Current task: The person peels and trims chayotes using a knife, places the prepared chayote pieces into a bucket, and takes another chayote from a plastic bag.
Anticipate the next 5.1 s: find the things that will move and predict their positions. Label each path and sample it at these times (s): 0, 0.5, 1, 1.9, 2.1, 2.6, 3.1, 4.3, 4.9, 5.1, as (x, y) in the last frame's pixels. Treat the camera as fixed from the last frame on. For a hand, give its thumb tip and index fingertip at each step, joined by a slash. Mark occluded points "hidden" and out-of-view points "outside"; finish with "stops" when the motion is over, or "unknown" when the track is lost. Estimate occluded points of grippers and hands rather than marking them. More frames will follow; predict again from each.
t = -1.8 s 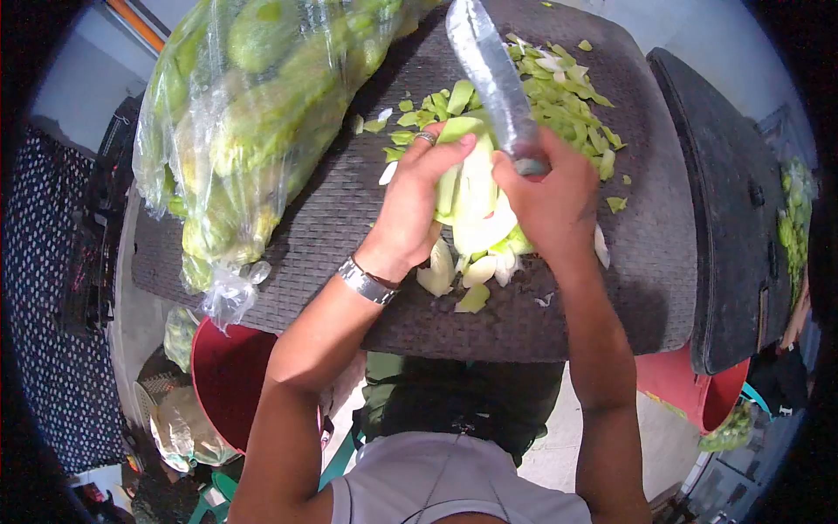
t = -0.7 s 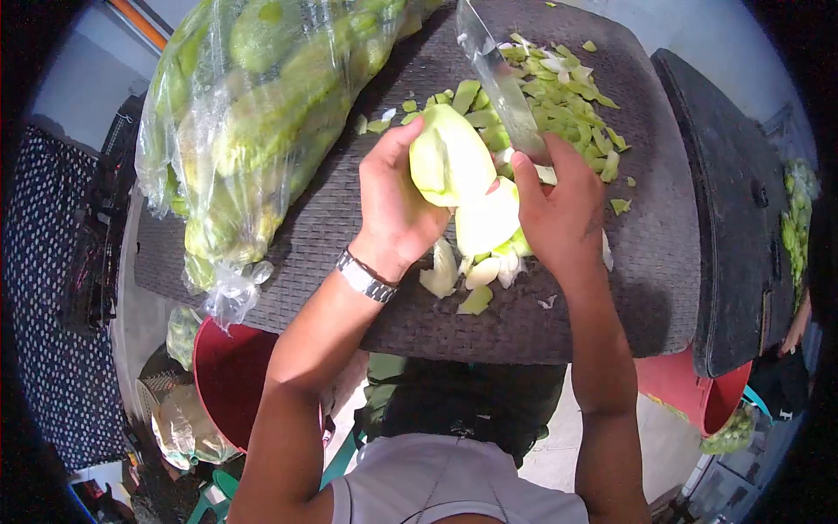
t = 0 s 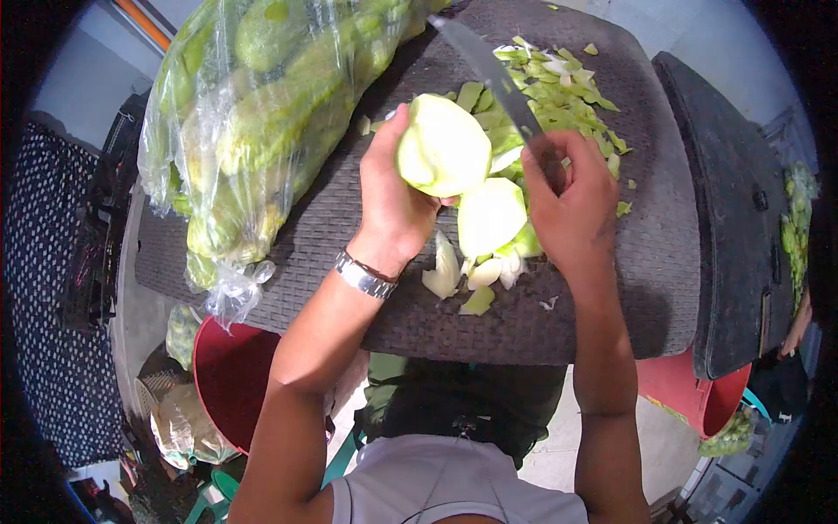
kitchen knife with red handle: (524, 118) (487, 144) (473, 182) (481, 161) (486, 134) (518, 140) (526, 138) (527, 139) (540, 120) (543, 116)
peeled chayote half: (444, 145) (456, 177) (476, 185) (487, 206) (484, 204) (469, 176) (474, 178) (447, 160) (445, 153) (461, 137)
left hand: (398, 109)/(440, 112) (418, 127)/(468, 122) (437, 136)/(493, 147) (448, 146)/(498, 151) (451, 149)/(507, 159) (448, 132)/(497, 142) (471, 157)/(485, 142) (415, 124)/(445, 122) (427, 127)/(467, 136) (444, 126)/(463, 122)
right hand: (528, 155)/(543, 145) (481, 191)/(523, 139) (476, 210)/(501, 119) (501, 185)/(518, 156) (504, 161)/(524, 158) (557, 129)/(567, 138) (553, 135)/(575, 140) (516, 160)/(520, 185) (532, 139)/(545, 147) (532, 136)/(546, 149)

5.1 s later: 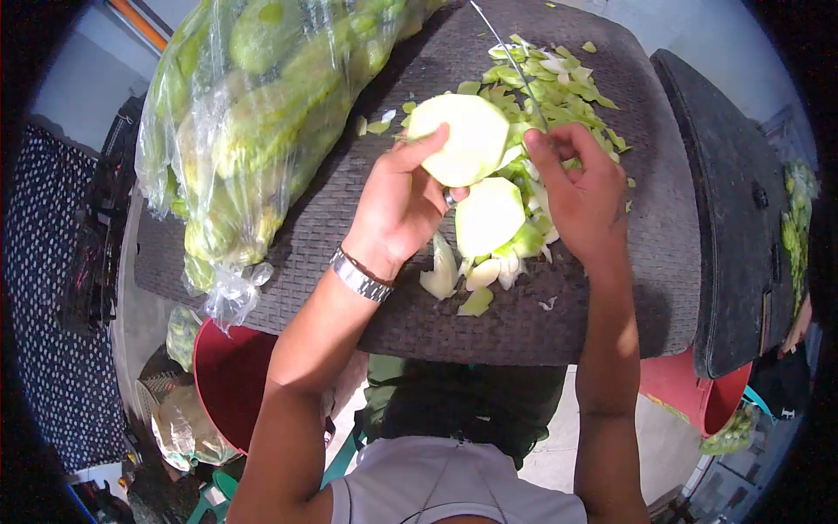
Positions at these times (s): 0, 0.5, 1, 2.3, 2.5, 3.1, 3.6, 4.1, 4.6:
kitchen knife with red handle: (541, 115) (562, 107) (593, 118) (545, 120) (543, 126) (531, 138) (526, 145) (469, 187) (498, 141)
peeled chayote half: (458, 138) (473, 148) (484, 151) (302, 395) hidden hidden hidden hidden hidden
peeled chayote half: (488, 217) (488, 217) (488, 217) (488, 217) (488, 217) (488, 216) (501, 205) (481, 167) (480, 190)
left hand: (441, 126)/(460, 122) (452, 152)/(474, 128) (463, 156)/(467, 126) (300, 383)/(294, 375) (302, 372)/(295, 365) (475, 263)/(447, 217) (518, 236)/(499, 187) (487, 214)/(481, 171) (507, 219)/(486, 188)
right hand: (530, 136)/(545, 149) (546, 123)/(560, 137) (563, 130)/(579, 136) (542, 151)/(553, 150) (542, 151)/(555, 152) (537, 172)/(550, 163) (515, 173)/(539, 163) (459, 225)/(493, 152) (512, 163)/(525, 160)

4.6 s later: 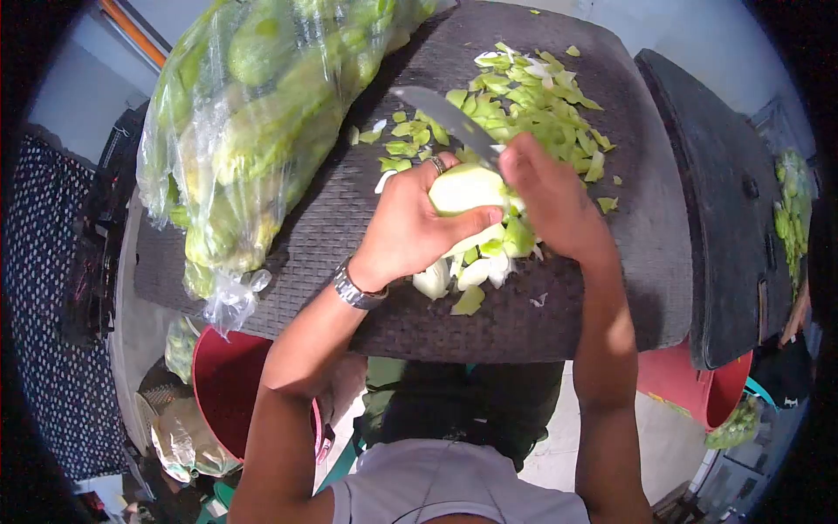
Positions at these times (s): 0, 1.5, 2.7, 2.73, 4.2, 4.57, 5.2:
kitchen knife with red handle: (482, 144) (533, 136) (543, 145) (548, 174) (538, 110) (528, 183) (495, 326)
whole chayote with brown spot: hidden hidden (314, 177) (302, 163) (356, 146) (344, 144) (352, 146)
pile of chayote peels: (524, 118) (524, 118) (509, 159) (508, 159) (490, 124) (470, 127) (470, 127)
left hand: (493, 218)/(473, 190) (205, 287)/(184, 256) (248, 164)/(343, 118) (235, 156)/(332, 106) (340, 124)/(386, 120) (330, 122)/(378, 119) (344, 124)/(380, 124)
right hand: (495, 164)/(509, 161) (521, 152)/(525, 164) (563, 186)/(583, 164) (562, 213)/(583, 191) (551, 126)/(567, 116) (554, 228)/(547, 199) (536, 331)/(503, 309)

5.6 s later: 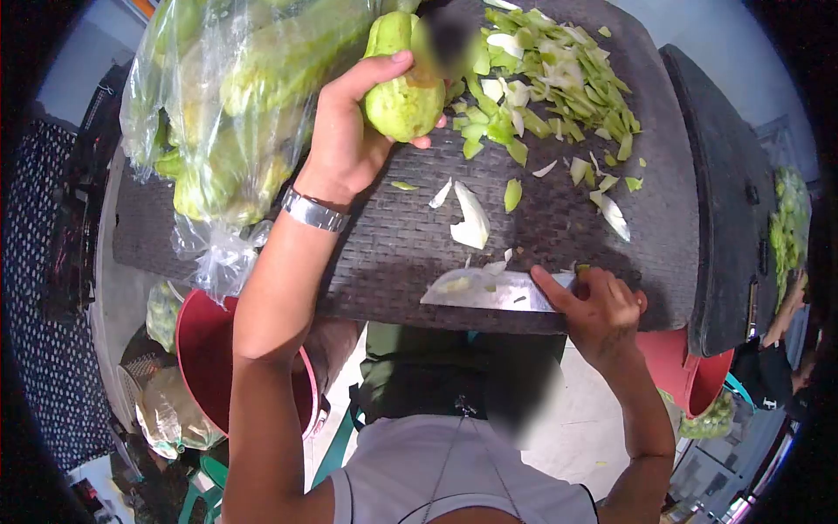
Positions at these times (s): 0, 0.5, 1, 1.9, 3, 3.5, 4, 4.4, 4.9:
kitchen knife with red handle: (524, 292) (533, 270) (543, 233) (595, 78) (496, 122) (497, 120) (510, 96) (551, 79) (569, 76)
whole chayote with brown spot: (403, 79) (407, 83) (410, 84) (445, 104) (499, 95) (508, 94) (502, 115) (483, 107) (508, 114)
left hand: (400, 51)/(433, 61) (404, 52)/(438, 64) (406, 55)/(439, 64) (434, 65)/(473, 81) (497, 129)/(477, 77) (518, 147)/(505, 93) (525, 149)/(501, 80) (512, 103)/(494, 82) (491, 82)/(514, 92)
right hand: (573, 298)/(542, 272) (579, 274)/(545, 241) (594, 238)/(555, 204) (594, 98)/(578, 99) (515, 160)/(546, 71) (518, 163)/(546, 79) (538, 133)/(546, 88) (571, 88)/(563, 104) (555, 95)/(539, 116)

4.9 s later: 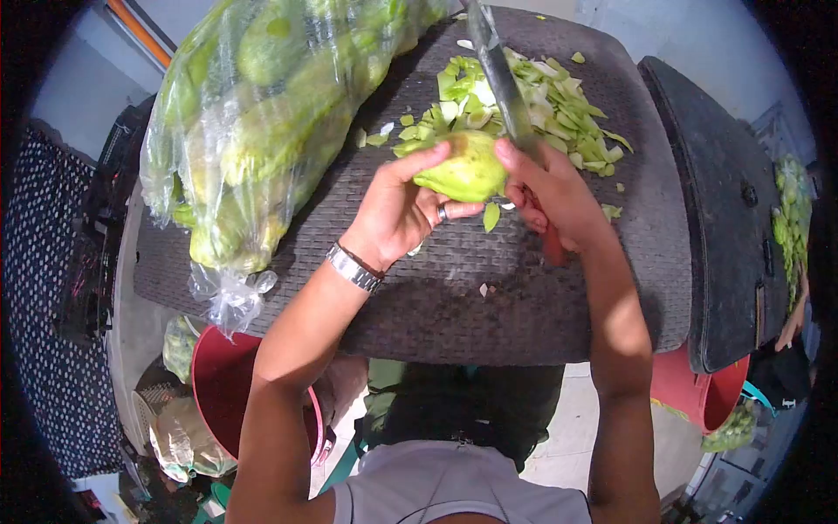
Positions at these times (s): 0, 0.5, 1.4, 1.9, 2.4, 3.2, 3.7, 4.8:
kitchen knife with red handle: (517, 121) (529, 114) (449, 193) (457, 167) (501, 114) (451, 193) (463, 157) (465, 147)
whole chayote with brown spot: (463, 166) (460, 183) (454, 160) (462, 197) (467, 189) (468, 167) (468, 191) (452, 173)
left hand: (441, 140)/(471, 143) (442, 137)/(482, 167) (400, 149)/(452, 155) (432, 162)/(466, 176) (449, 179)/(479, 171) (480, 213)/(470, 173) (483, 226)/(471, 160) (474, 204)/(452, 151)
right hand: (500, 143)/(497, 162) (502, 143)/(510, 143) (458, 237)/(492, 118) (465, 212)/(498, 143) (516, 133)/(508, 152) (466, 226)/(488, 139) (484, 186)/(493, 158) (489, 154)/(508, 119)

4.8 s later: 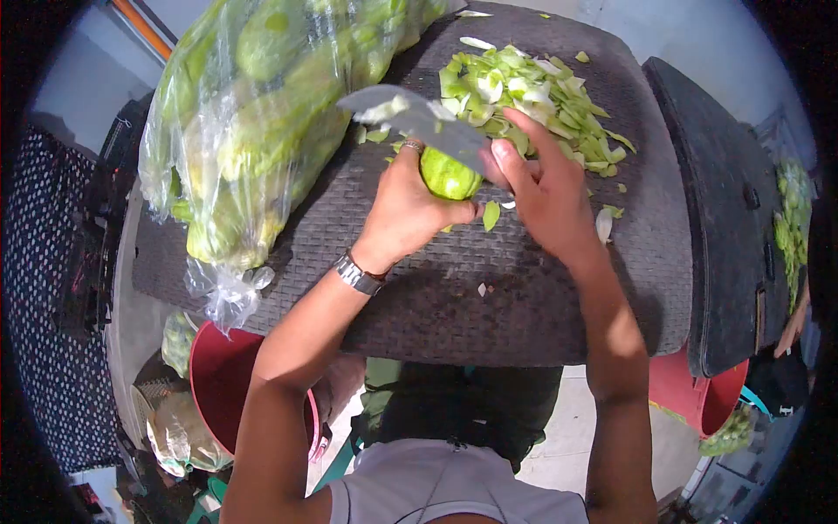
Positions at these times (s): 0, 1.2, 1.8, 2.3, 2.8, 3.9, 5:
kitchen knife with red handle: (465, 144) (523, 121) (517, 121) (520, 130) (520, 129) (665, 121) (454, 127)
whole chayote with brown spot: (452, 170) (458, 177) (439, 156) (428, 152) (458, 172) (425, 154) (414, 150)
left hand: (473, 203)/(452, 148) (489, 197)/(475, 166) (406, 120)/(460, 127) (381, 109)/(459, 124) (478, 200)/(448, 136) (393, 117)/(421, 135) (387, 116)/(430, 116)
right hand: (489, 151)/(509, 117) (547, 126)/(549, 128) (537, 128)/(543, 138) (547, 130)/(551, 123) (526, 156)/(566, 107) (674, 142)/(640, 136) (455, 188)/(488, 149)

